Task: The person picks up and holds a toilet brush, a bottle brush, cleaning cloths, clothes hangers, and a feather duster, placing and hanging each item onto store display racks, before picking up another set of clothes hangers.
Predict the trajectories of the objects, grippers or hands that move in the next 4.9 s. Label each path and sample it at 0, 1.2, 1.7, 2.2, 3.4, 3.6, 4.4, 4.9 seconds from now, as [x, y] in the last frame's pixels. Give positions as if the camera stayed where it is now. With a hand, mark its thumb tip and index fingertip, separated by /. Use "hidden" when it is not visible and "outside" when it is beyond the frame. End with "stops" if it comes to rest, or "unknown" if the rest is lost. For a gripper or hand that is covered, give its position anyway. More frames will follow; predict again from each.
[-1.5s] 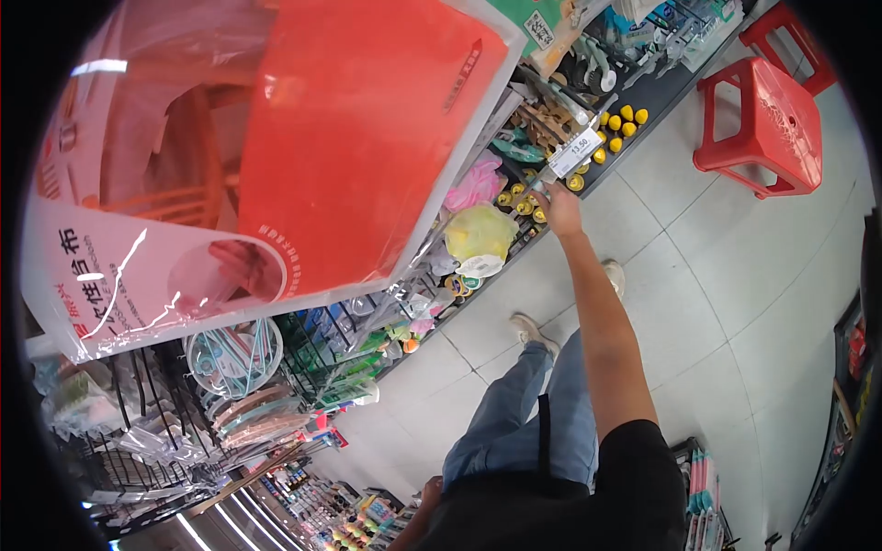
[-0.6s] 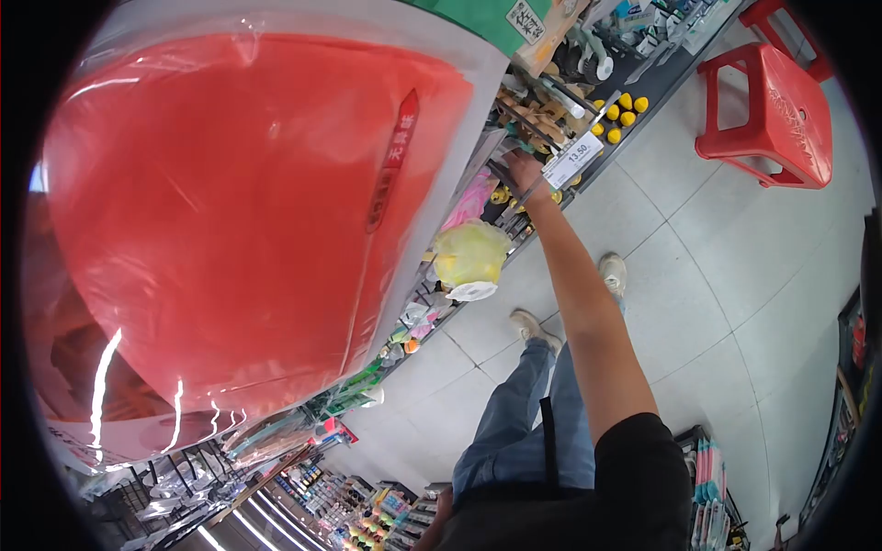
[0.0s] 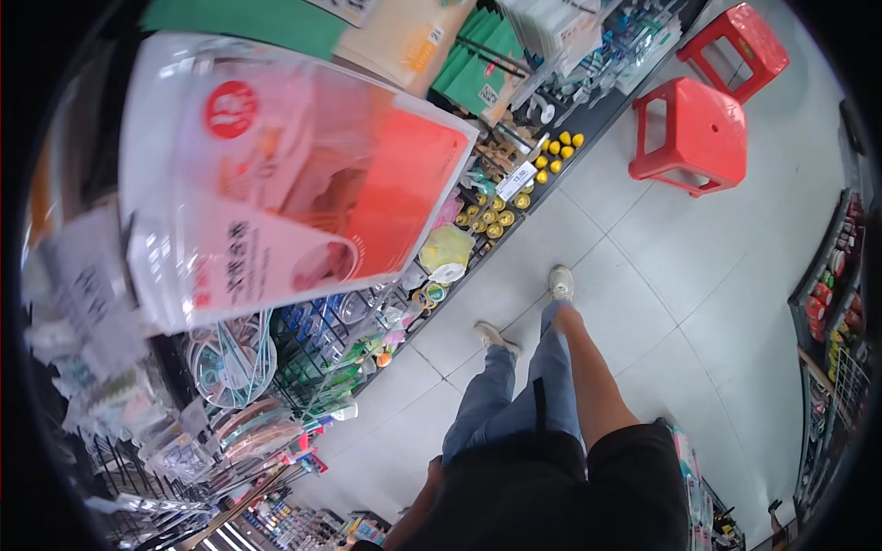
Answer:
left hand: [451, 462]/[448, 458] [472, 481]/[476, 480] [447, 478]/[449, 474] [421, 486]/[423, 483] [370, 467]/[376, 471] [381, 470]/[388, 473] [434, 500]/[435, 497] [424, 506]/[424, 502]
right hand: [556, 318]/[561, 312] [435, 403]/[440, 396] [418, 406]/[425, 404] [377, 415]/[381, 410] [424, 445]/[431, 445] [426, 437]/[432, 437] [416, 435]/[418, 433] [369, 463]/[372, 461]

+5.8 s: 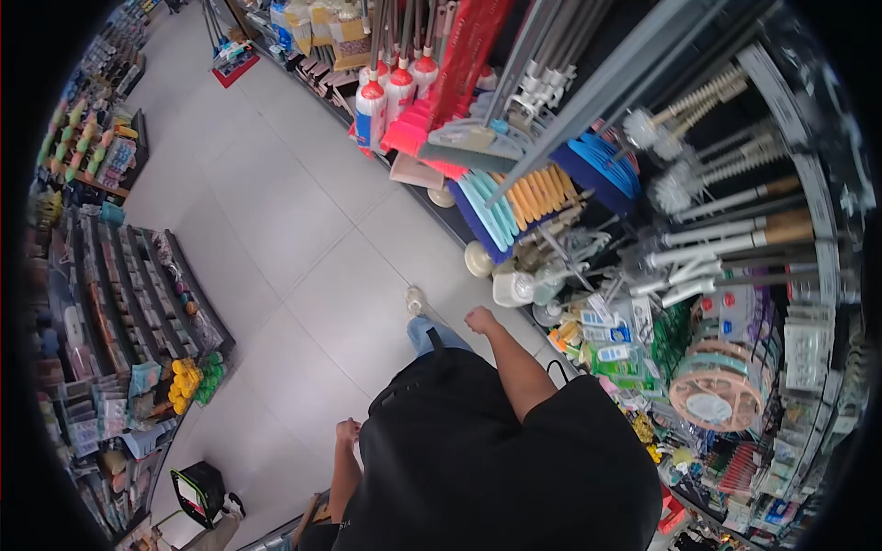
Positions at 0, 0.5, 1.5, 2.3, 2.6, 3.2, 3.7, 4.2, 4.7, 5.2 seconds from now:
left hand: [353, 417]/[359, 424] [314, 342]/[317, 352] [225, 211]/[228, 213] [193, 183]/[196, 183] [188, 176]/[191, 179] [154, 138]/[155, 139] [154, 115]/[156, 118] [162, 96]/[163, 100] [159, 87]/[159, 88] [165, 61]/[166, 62]
right hand: [467, 320]/[469, 324] [414, 239]/[416, 242] [323, 142]/[329, 147] [252, 82]/[257, 84] [226, 80]/[229, 82] [214, 71]/[217, 73] [226, 63]/[228, 64] [204, 45]/[206, 46] [203, 38]/[205, 40] [208, 36]/[209, 38]

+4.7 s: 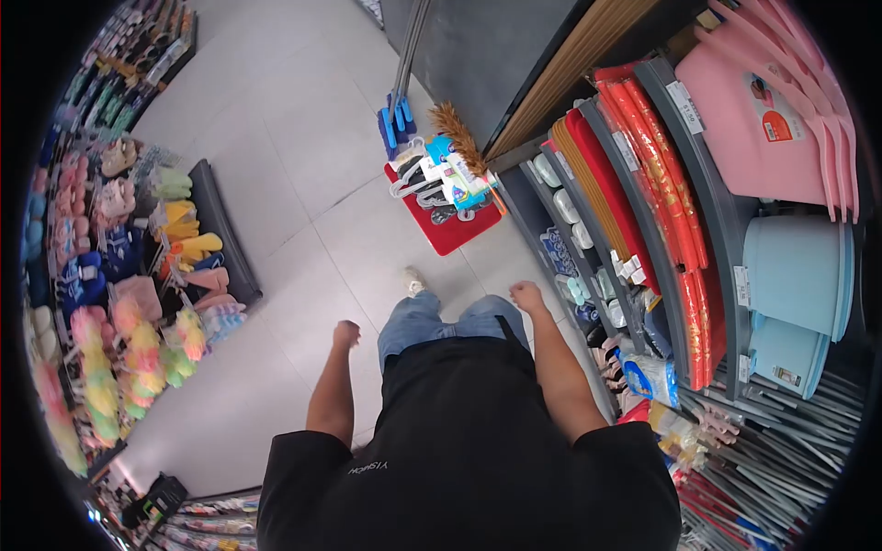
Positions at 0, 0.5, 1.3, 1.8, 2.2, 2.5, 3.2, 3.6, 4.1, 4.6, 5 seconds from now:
blue and white pack of cleaning cloths: [458, 174] [458, 174] [458, 174] [455, 167] [452, 167] [454, 166] [418, 192] [466, 161] [544, 206] [592, 345] [588, 442]
blue and white pack of cleaning cloths: hidden hidden hidden hidden hidden hidden hidden [427, 153] [506, 168] [491, 297] [557, 434]
left hand: [357, 328]/[359, 331] [363, 269]/[365, 269] [379, 248]/[360, 244] [355, 230]/[351, 228] [355, 225]/[352, 223] [354, 223]/[351, 222] [374, 232]/[366, 236] [437, 143]/[443, 150] [500, 190]/[505, 195] [453, 314]/[461, 292] [564, 431]/[576, 456]
right hand: [510, 289]/[511, 291] [510, 269]/[512, 274] [464, 216]/[467, 218] [456, 170]/[462, 162] [448, 175]/[456, 166] [444, 174]/[455, 162] [428, 188]/[428, 185] [480, 171]/[474, 165] [569, 218]/[565, 209] [604, 379]/[606, 366] [611, 466]/[613, 451]

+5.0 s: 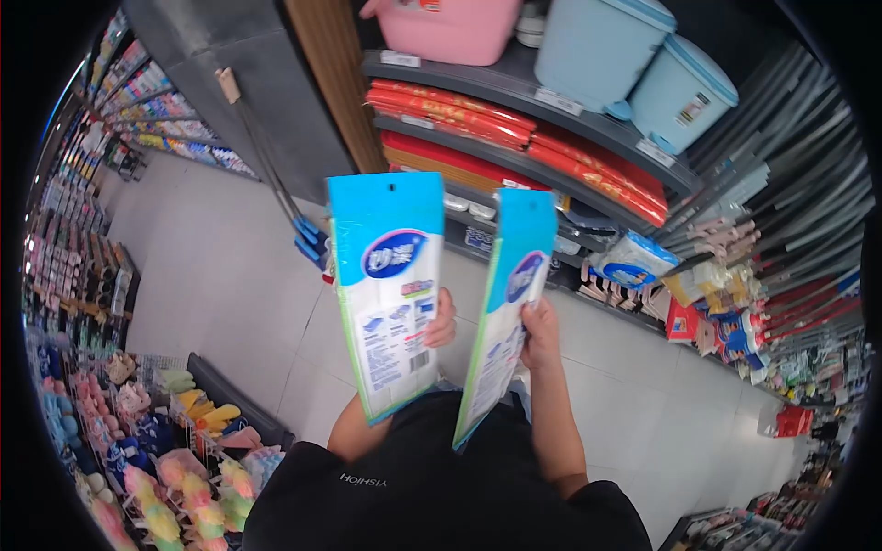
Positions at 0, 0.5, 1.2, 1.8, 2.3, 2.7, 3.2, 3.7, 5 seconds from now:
blue and white pack of cleaning cloths: [507, 314] [666, 359] [744, 385] [778, 349] [791, 384] [795, 436] [796, 429] [812, 417] [818, 427]
blue and white pack of cleaning cloths: [390, 293] [615, 358] [731, 361] [765, 328] hidden hidden hidden hidden [818, 417]
left hand: [400, 289]/[445, 310] [646, 340]/[645, 354] [725, 385]/[721, 382] [766, 348]/[765, 344] [785, 376]/[782, 378] [787, 430]/[784, 431] [791, 422]/[787, 424] [807, 410]/[804, 411] [817, 418]/[814, 421]
right hand: [522, 307]/[514, 294] [666, 358]/[660, 352] [740, 396]/[736, 391] [765, 365]/[762, 361] [776, 398]/[774, 396] [781, 446]/[780, 444] [788, 436]/[786, 434] [806, 422]/[804, 422] [814, 434]/[813, 433]

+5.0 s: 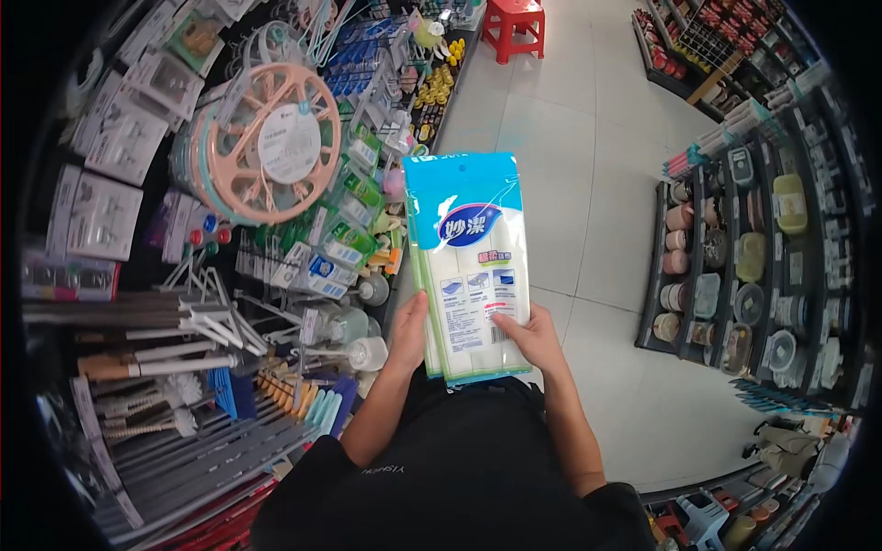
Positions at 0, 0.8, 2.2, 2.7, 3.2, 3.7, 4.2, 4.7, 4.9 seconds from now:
blue and white pack of cleaning cloths: [474, 264] [508, 33] outside outside outside outside outside outside outside
blue and white pack of cleaning cloths: [419, 269] hidden outside outside outside outside outside stops
left hand: [419, 295]/[441, 289] [494, 47]/[495, 48] outside outside outside outside outside stops
right hand: [496, 318]/[494, 307] [532, 47]/[538, 41] outside outside outside outside outside outside outside

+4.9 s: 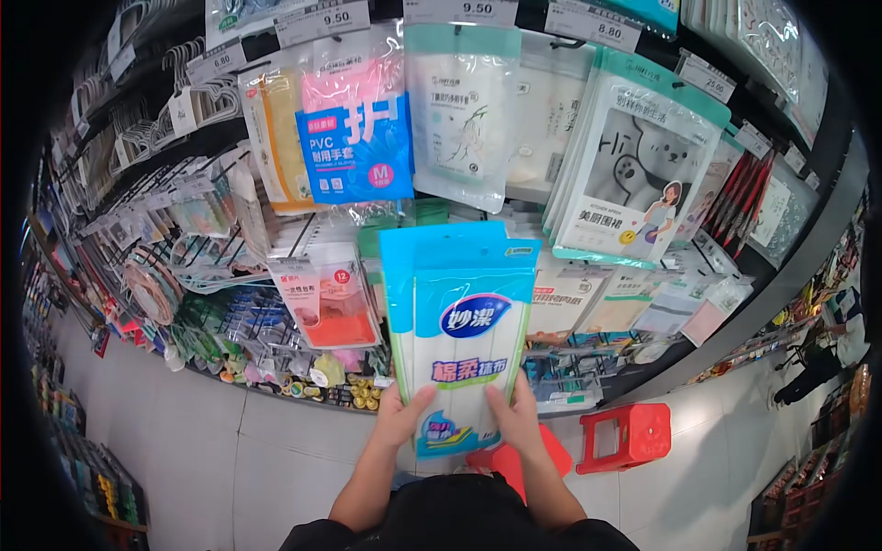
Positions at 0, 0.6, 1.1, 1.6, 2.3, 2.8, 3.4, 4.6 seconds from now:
blue and white pack of cleaning cloths: [466, 351] [483, 325] [579, 239] outside outside outside outside outside
blue and white pack of cleaning cloths: [401, 331] [418, 302] [427, 277] [379, 297] [347, 303] [337, 292] [329, 284] [348, 300]
left hand: [428, 392]/[430, 372] [451, 392]/[447, 363] [402, 357]/[408, 343] [356, 370]/[363, 355] [318, 376]/[333, 358] [305, 360]/[320, 344] [299, 349]/[313, 333] [315, 348]/[326, 332]
right hand: [490, 388]/[498, 361] [515, 372]/[522, 341] [606, 304]/[601, 289] outside outside outside unknown

